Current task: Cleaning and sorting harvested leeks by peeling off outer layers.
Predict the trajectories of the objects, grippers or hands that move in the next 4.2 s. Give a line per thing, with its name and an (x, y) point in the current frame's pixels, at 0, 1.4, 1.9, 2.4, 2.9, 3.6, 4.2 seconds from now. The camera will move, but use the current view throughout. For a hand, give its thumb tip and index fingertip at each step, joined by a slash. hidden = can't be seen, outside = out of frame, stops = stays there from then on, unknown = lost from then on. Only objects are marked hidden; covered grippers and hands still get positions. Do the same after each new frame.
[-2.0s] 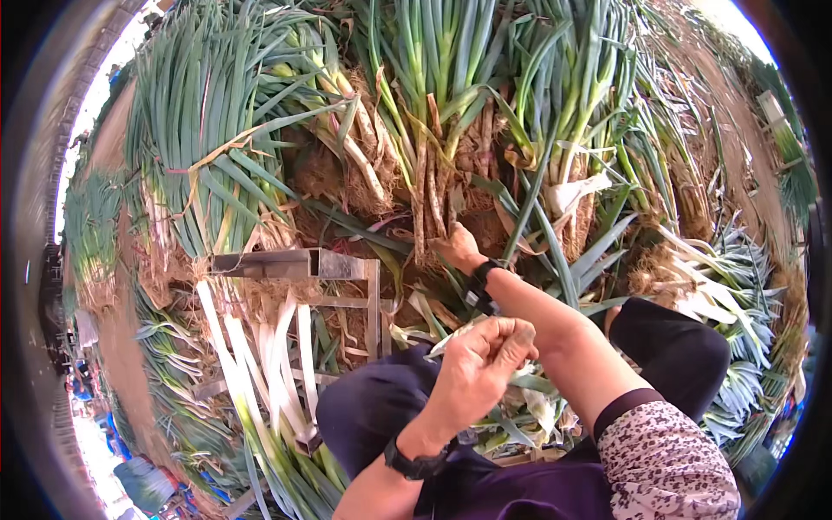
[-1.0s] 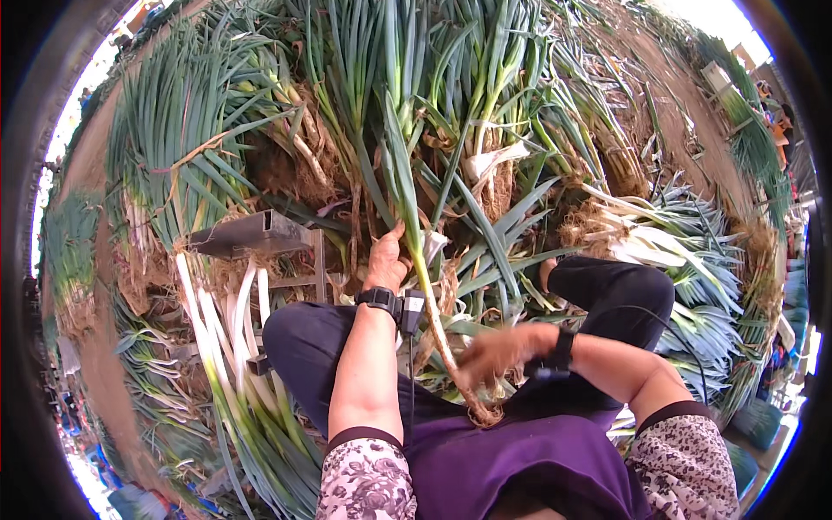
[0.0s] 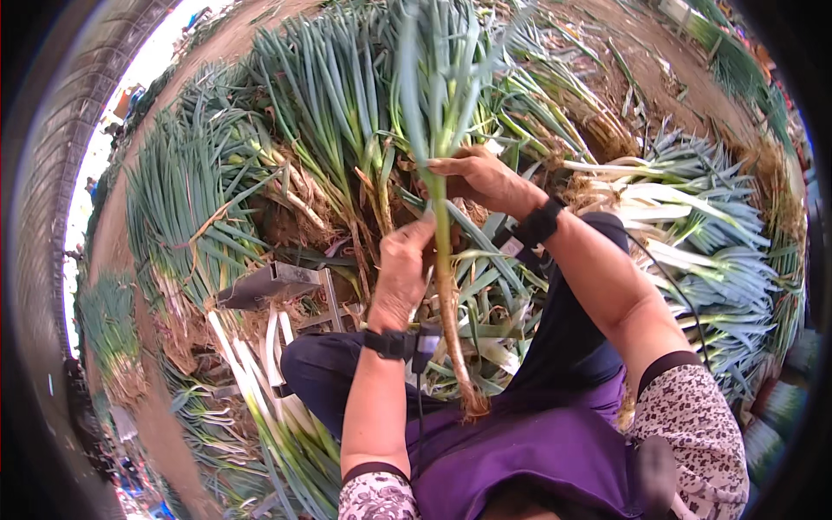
leek with long green leaves: (439, 208) (466, 177) (468, 189) (467, 188) (451, 168) (453, 172) (491, 135)
left hand: (432, 215)/(448, 222) (430, 267)/(420, 258) (456, 223)/(458, 218) (441, 210)/(459, 205) (440, 276)/(434, 273) (429, 216)/(433, 223) (458, 274)/(456, 281)
right hand: (434, 161)/(427, 167) (453, 151)/(454, 158) (446, 161)/(452, 172) (455, 144)/(448, 154) (433, 144)/(427, 134) (432, 148)/(429, 141) (476, 95)/(474, 96)

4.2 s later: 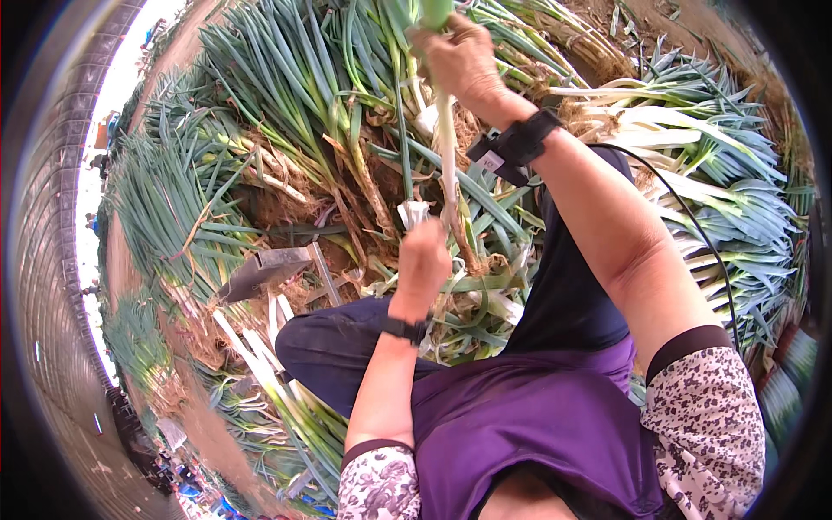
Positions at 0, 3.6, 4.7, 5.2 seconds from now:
slender leek: hidden (331, 153) (383, 127) (468, 89)
left hand: (440, 230)/(438, 238) (306, 260)/(324, 259) (378, 131)/(384, 128) (470, 111)/(473, 104)
right hand: (412, 32)/(412, 33) (349, 210)/(350, 211) (461, 106)/(476, 101) (448, 52)/(447, 62)

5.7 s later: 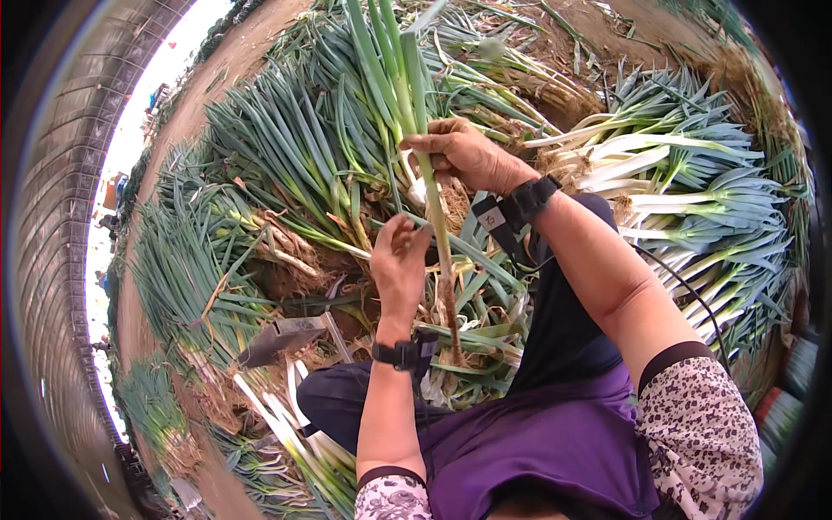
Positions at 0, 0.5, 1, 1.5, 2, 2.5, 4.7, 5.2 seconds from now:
slender leek: (426, 169) (398, 194) (400, 204) (418, 166) (437, 156) (461, 157) (169, 468) hidden
left hand: (425, 232)/(412, 225) (408, 225)/(399, 219) (418, 233)/(413, 237) (427, 248)/(424, 252) (445, 289)/(432, 270) (459, 290)/(475, 293) (240, 494)/(243, 494) (301, 327)/(310, 319)
right hand: (411, 140)/(409, 152) (387, 175)/(395, 177) (380, 190)/(395, 190) (401, 133)/(402, 129) (423, 109)/(426, 114) (454, 93)/(446, 102) (325, 297)/(329, 297) (395, 286)/(397, 268)

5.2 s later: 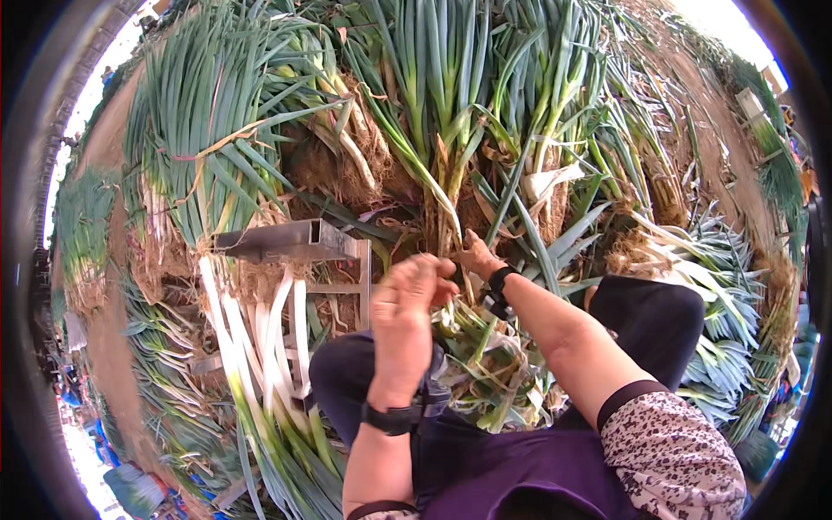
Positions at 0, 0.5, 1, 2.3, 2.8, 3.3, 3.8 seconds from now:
thin curved leek: (424, 178) (426, 219) (484, 243) (642, 223) (634, 200) (632, 199) (624, 212)
left hand: (420, 264)/(435, 259) (413, 189)/(424, 194) (504, 237)/(504, 226) (536, 346)/(537, 351) (502, 366)/(493, 363) (599, 280)/(591, 274) (597, 291)/(589, 288)
right hand: (456, 251)/(465, 233) (476, 322)/(478, 315) (520, 258)/(511, 261) (680, 176)/(674, 183) (678, 169)/(669, 167) (682, 180)/(680, 179) (674, 173)/(668, 174)

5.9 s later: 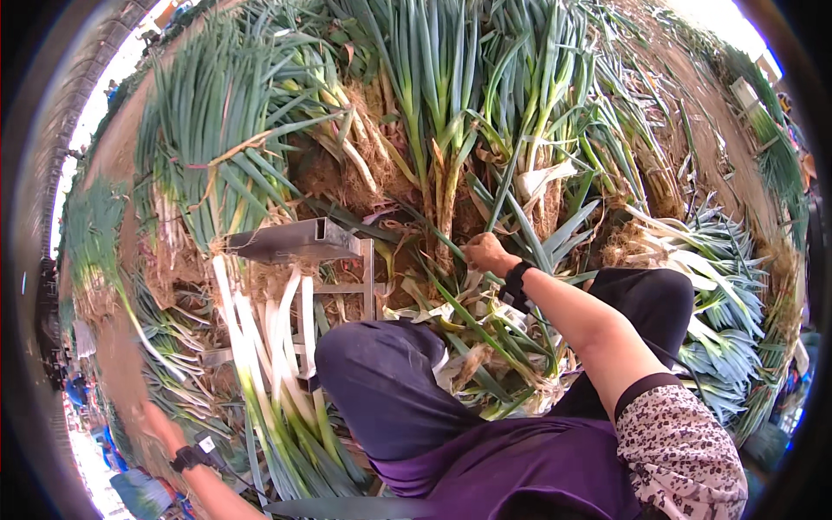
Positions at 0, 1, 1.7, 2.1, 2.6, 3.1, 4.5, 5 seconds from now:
thick leek with muddy stem: (451, 172) (496, 221) (507, 239) (529, 231) (532, 214) (483, 191) (535, 187) (531, 185)
left hand: (140, 392)/(139, 387) (493, 205)/(503, 212) (513, 228)/(512, 238) (546, 225)/(547, 232) (484, 274)/(473, 291) (526, 165)/(532, 164) (577, 209)/(586, 205) (574, 217)/(566, 205)
right hand: (456, 248)/(460, 253) (512, 313)/(508, 327) (530, 223)/(527, 243) (561, 200)/(553, 217) (582, 202)/(569, 202) (544, 286)/(538, 295) (610, 183)/(608, 158) (582, 166)/(600, 157)

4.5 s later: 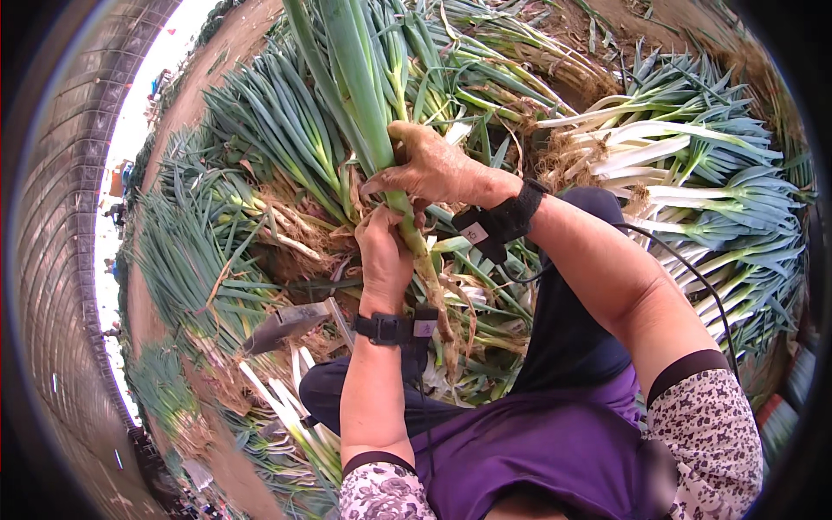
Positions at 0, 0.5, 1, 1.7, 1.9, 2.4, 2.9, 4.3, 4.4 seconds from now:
thick leek with muddy stem: (395, 195) (390, 195) (407, 192) (419, 206) (425, 205) (425, 222) (420, 219) (433, 160) (428, 173)
left hand: (392, 212)/(404, 198) (395, 219)/(385, 213) (402, 248)/(405, 255) (425, 236)/(417, 234) (426, 238)/(422, 235) (415, 239)/(426, 239) (418, 245)/(422, 246) (442, 324)/(427, 303) (450, 296)/(407, 257)
right hand: (372, 185)/(378, 154) (362, 182)/(384, 151) (385, 176)/(389, 155) (405, 192)/(403, 179) (405, 188)/(403, 176) (405, 197)/(403, 183) (399, 193)/(402, 183) (400, 124)/(404, 122) (400, 150)/(398, 144)

